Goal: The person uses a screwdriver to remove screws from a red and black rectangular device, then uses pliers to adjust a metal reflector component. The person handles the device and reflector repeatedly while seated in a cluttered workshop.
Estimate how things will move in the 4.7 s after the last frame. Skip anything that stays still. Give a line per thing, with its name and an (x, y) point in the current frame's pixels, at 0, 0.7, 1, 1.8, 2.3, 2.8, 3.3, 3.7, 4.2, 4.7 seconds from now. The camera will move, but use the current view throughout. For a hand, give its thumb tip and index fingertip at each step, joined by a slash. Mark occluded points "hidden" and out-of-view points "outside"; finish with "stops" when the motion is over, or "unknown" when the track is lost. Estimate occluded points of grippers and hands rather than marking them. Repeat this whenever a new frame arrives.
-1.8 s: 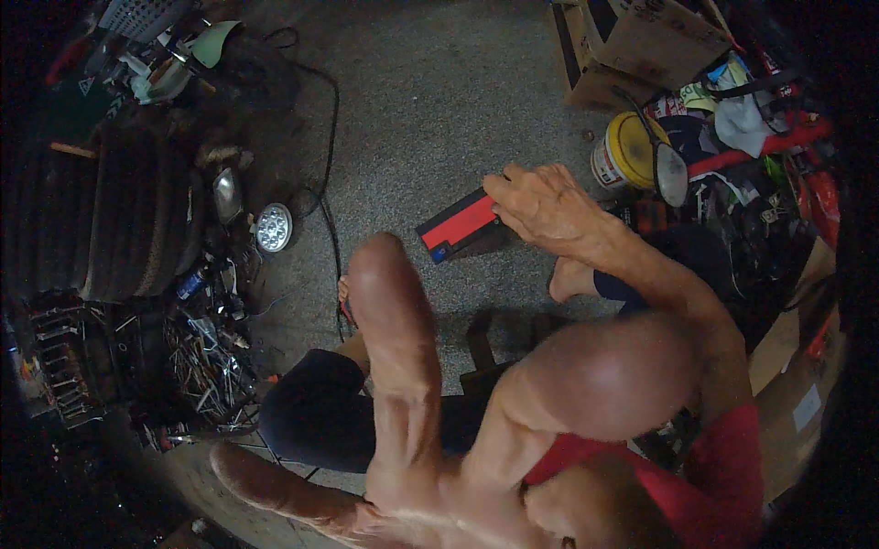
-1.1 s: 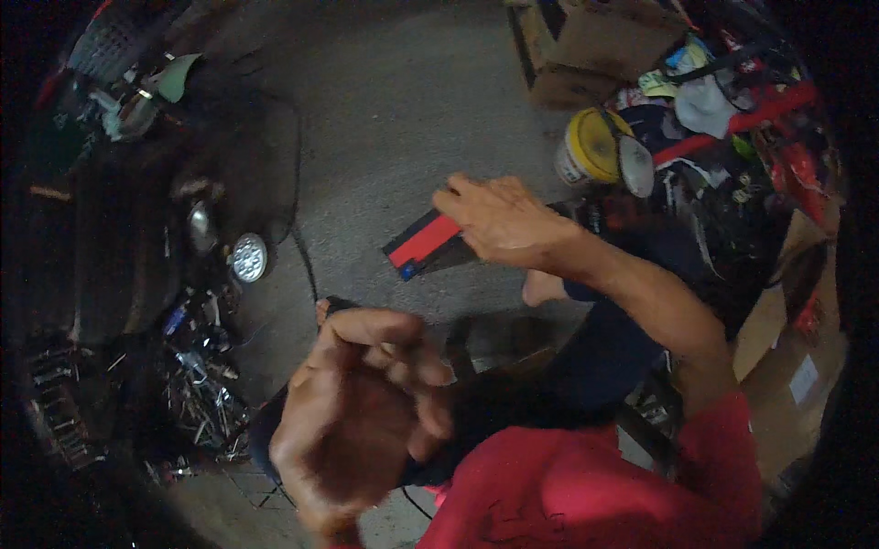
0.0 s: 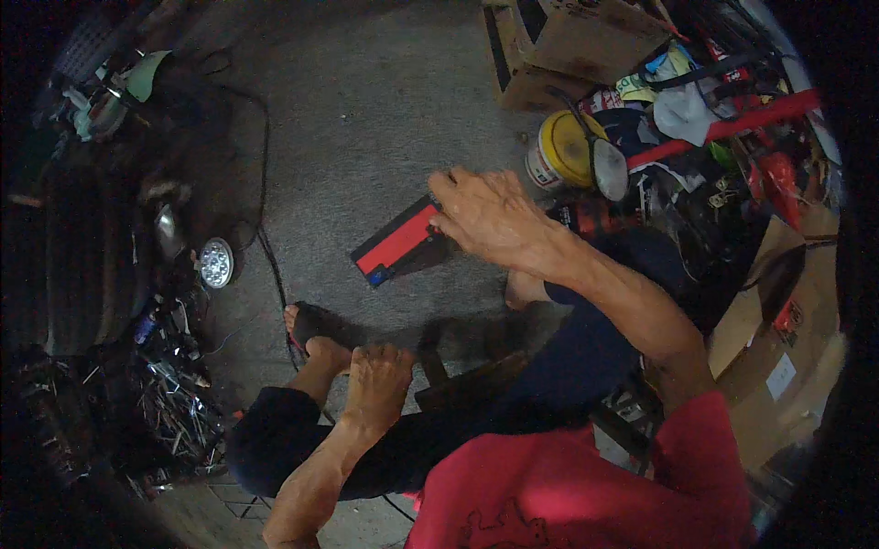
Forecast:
screwdriver: (435, 220) (439, 218) hidden hidden (416, 244) hidden hidden hidden hidden (435, 232)
left hand: (393, 378)/(398, 362) (401, 384)/(409, 366) (405, 385)/(410, 369) (420, 392)/(415, 379) (427, 280)/(419, 267) (437, 227)/(429, 217) (440, 227)/(427, 218) (441, 224)/(423, 217) (440, 243)/(428, 231) (440, 278)/(436, 234)
right hand: (455, 219)/(452, 198) (449, 213)/(453, 188) (449, 235)/(439, 212) (461, 231)/(458, 211) (433, 256)/(427, 234) (432, 260)/(420, 230) (420, 253)/(417, 231) (428, 253)/(425, 234) (429, 242)/(424, 222) (450, 229)/(444, 205)

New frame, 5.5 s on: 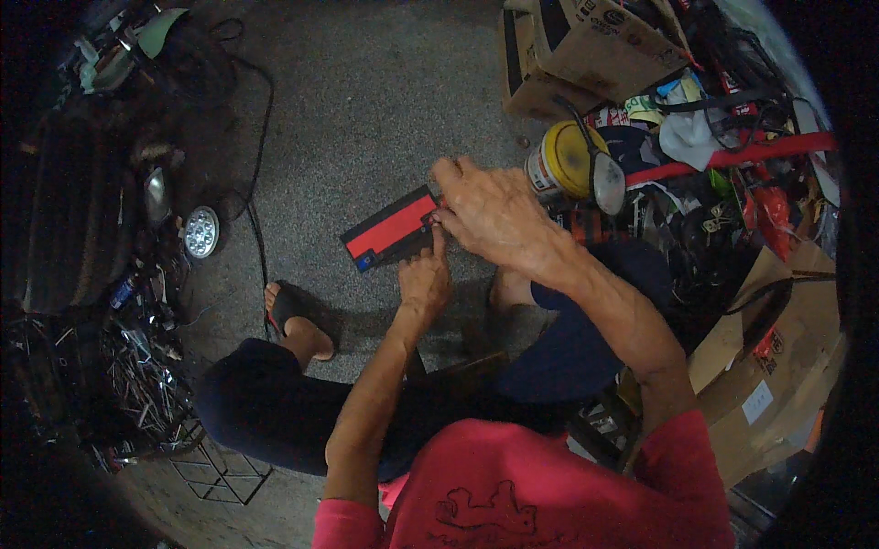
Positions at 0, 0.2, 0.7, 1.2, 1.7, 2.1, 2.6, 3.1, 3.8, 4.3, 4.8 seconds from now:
left hand: (438, 272)/(432, 227) (439, 273)/(433, 227) (443, 273)/(430, 228) (443, 272)/(434, 227) (441, 274)/(433, 227) (440, 275)/(432, 228) (443, 274)/(432, 227) (442, 273)/(431, 228) (442, 276)/(430, 229) (438, 278)/(432, 236) (445, 357)/(448, 349)
right hand: (457, 213)/(452, 182) (466, 216)/(458, 181) (464, 211)/(457, 182) (445, 214)/(460, 189) (447, 209)/(459, 187) (447, 207)/(457, 185) (449, 199)/(463, 179) (446, 204)/(457, 180) (448, 211)/(451, 182) (442, 207)/(450, 181) (439, 203)/(445, 180)

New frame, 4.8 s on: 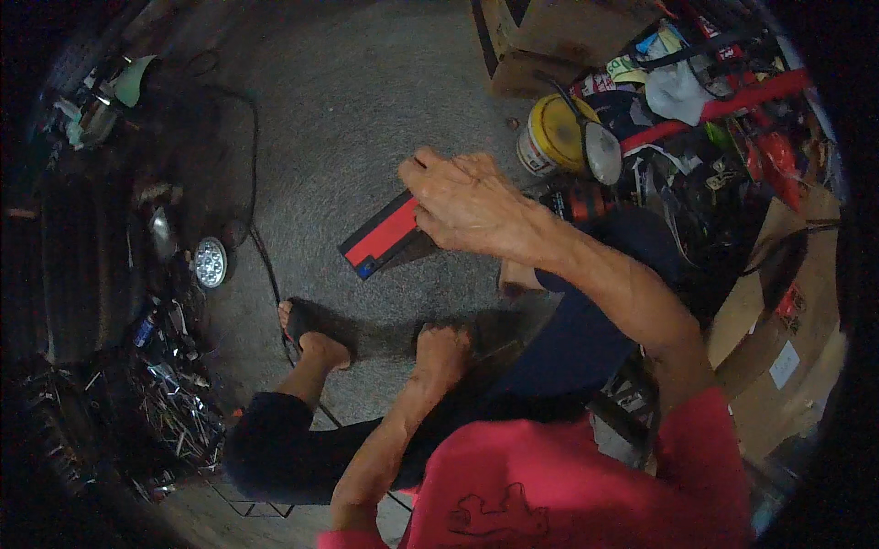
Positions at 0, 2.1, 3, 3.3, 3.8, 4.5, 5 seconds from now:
screwdriver: hidden (417, 199) (423, 210) (422, 210) (421, 213) (422, 217) (424, 221)
left hand: (458, 353)/(461, 344) (430, 377)/(426, 365) (431, 376)/(429, 361) (431, 377)/(429, 363) (430, 378)/(427, 362) (388, 324)/(373, 274) (377, 270)/(366, 265)
right hand: (418, 204)/(420, 180) (438, 214)/(427, 189) (440, 217)/(418, 193) (438, 216)/(421, 193) (431, 220)/(422, 196) (415, 206)/(425, 186) (416, 200)/(425, 184)

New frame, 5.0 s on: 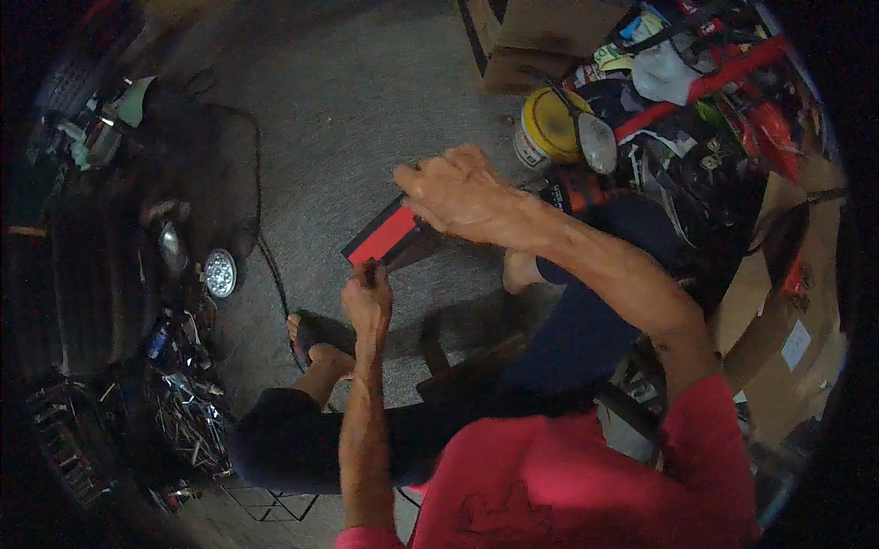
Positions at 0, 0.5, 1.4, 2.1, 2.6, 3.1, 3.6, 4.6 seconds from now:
screwdriver: (416, 220) (367, 245) (357, 272) (345, 274) hidden hidden hidden (348, 271)
right hand: (408, 201)/(415, 184) (370, 230)/(381, 208) (362, 267)/(358, 244) (360, 288)/(352, 259) (357, 277)/(353, 257) (363, 283)/(350, 275) (360, 282)/(354, 256) (365, 278)/(357, 251)

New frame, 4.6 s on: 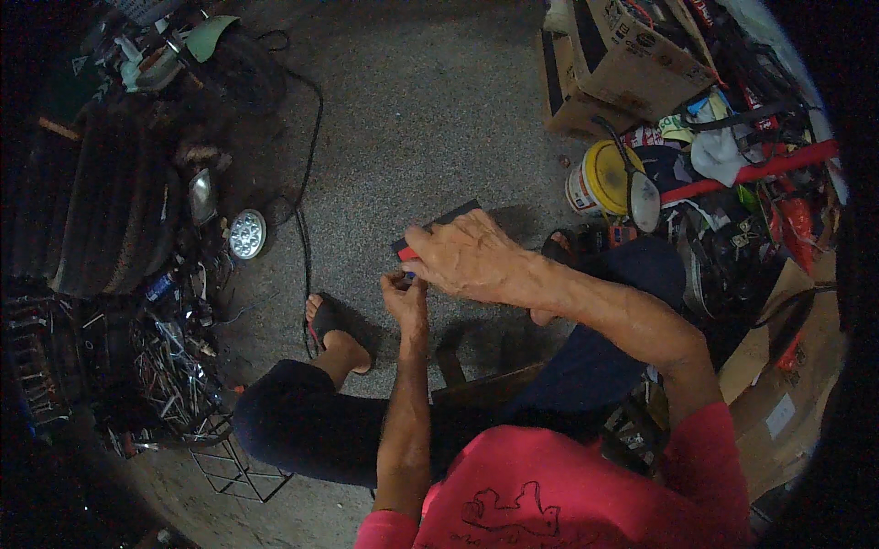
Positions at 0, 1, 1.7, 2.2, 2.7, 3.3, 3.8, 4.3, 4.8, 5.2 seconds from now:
left hand: (416, 273)/(401, 272) (416, 274)/(400, 271) (417, 273)/(401, 270) (415, 274)/(401, 271) (422, 269)/(410, 268) (420, 272)/(414, 269) (434, 258)/(418, 258) (430, 263)/(417, 257) (416, 251)/(403, 245) (409, 264)/(398, 258)
right hand: (427, 274)/(426, 246) (425, 273)/(421, 246) (422, 275)/(418, 245) (426, 272)/(424, 244) (429, 271)/(426, 243) (420, 286)/(418, 255) (418, 291)/(418, 263) (402, 297)/(400, 268) (402, 296)/(396, 270) (417, 282)/(413, 257)

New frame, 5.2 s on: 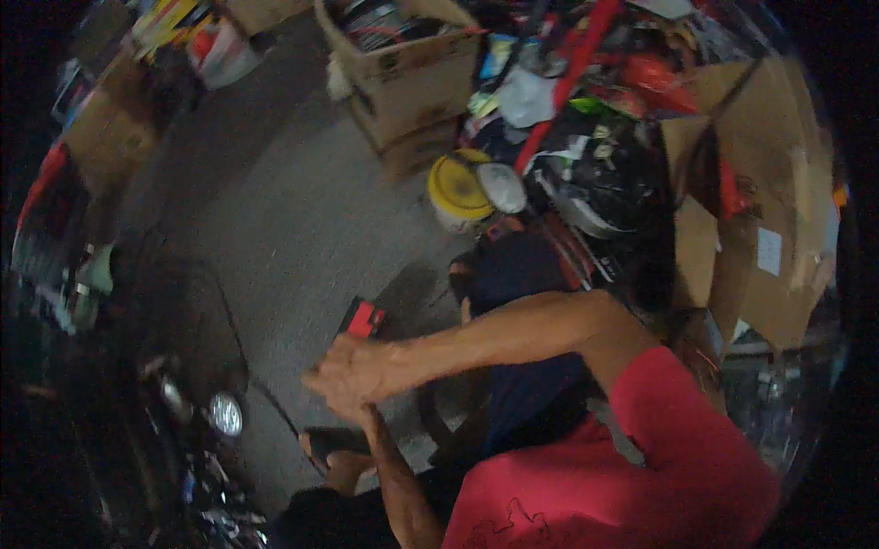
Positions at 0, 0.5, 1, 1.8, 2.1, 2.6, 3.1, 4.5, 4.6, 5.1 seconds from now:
screwdriver: hidden (337, 393) (334, 388) (331, 384) (331, 380) (332, 384) hidden (333, 373) (333, 373) (333, 382)
left hand: (351, 371)/(342, 370) (361, 376)/(358, 386) (363, 372)/(368, 381) (363, 372)/(364, 382) (362, 373)/(361, 381) (361, 371)/(363, 380) (359, 368)/(355, 371) stops
right hand: (344, 394)/(329, 377) (343, 382)/(336, 363) (338, 383)/(331, 364) (333, 382)/(328, 366) (343, 384)/(335, 364) (335, 386)/(328, 366) (341, 388)/(331, 375) (334, 366)/(337, 350) (334, 367)/(337, 352) (338, 377)/(334, 363)

